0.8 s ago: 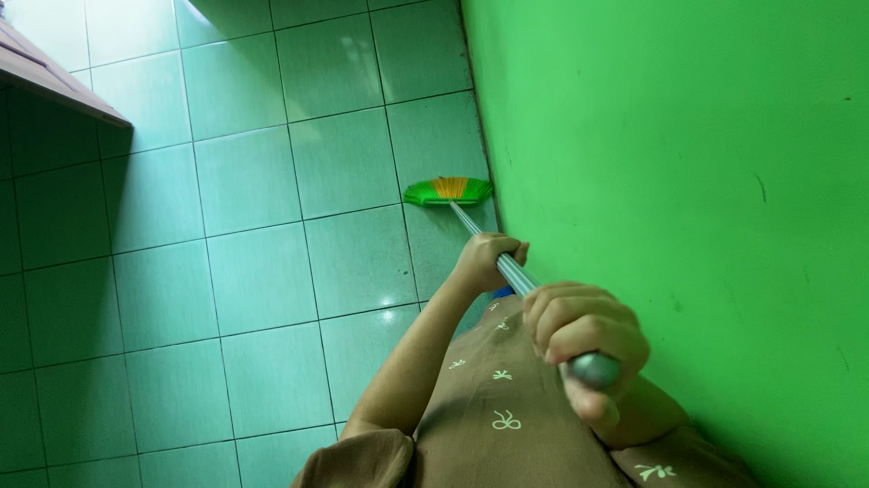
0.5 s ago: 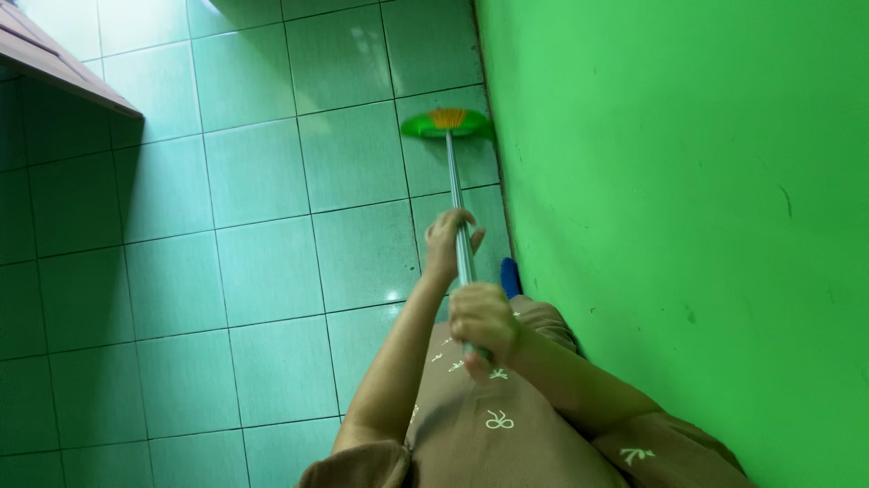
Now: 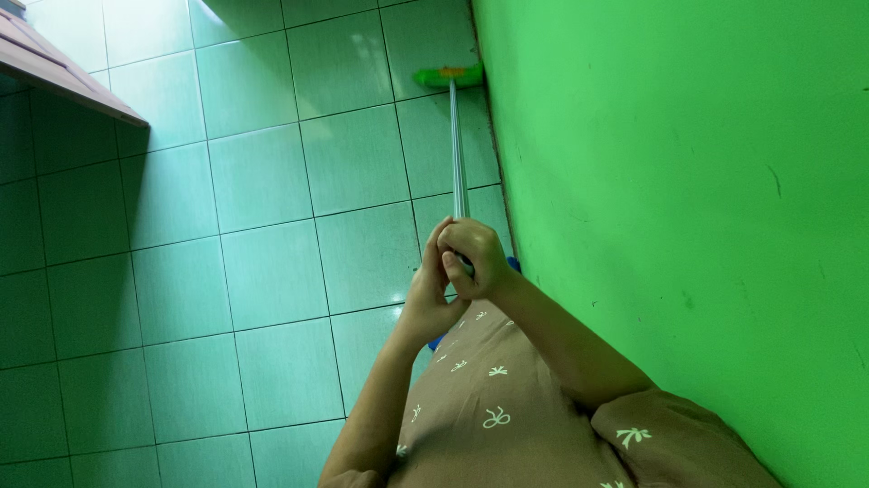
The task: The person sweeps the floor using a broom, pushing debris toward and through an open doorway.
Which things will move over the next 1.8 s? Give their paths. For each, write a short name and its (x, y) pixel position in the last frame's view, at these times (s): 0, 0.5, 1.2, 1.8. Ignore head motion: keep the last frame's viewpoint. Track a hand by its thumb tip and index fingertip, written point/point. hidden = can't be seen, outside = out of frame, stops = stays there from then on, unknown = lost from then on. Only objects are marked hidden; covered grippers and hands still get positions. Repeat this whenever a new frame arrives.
green broom with long pale handle: (456, 146) (447, 174) (441, 145) (442, 153)
left hand: (463, 279)/(441, 218) (472, 298)/(457, 251) (452, 266)/(442, 246) (410, 309)/(406, 269)
right hand: (444, 252)/(451, 257) (574, 201)/(490, 180) (428, 317)/(415, 300) (511, 223)/(501, 217)

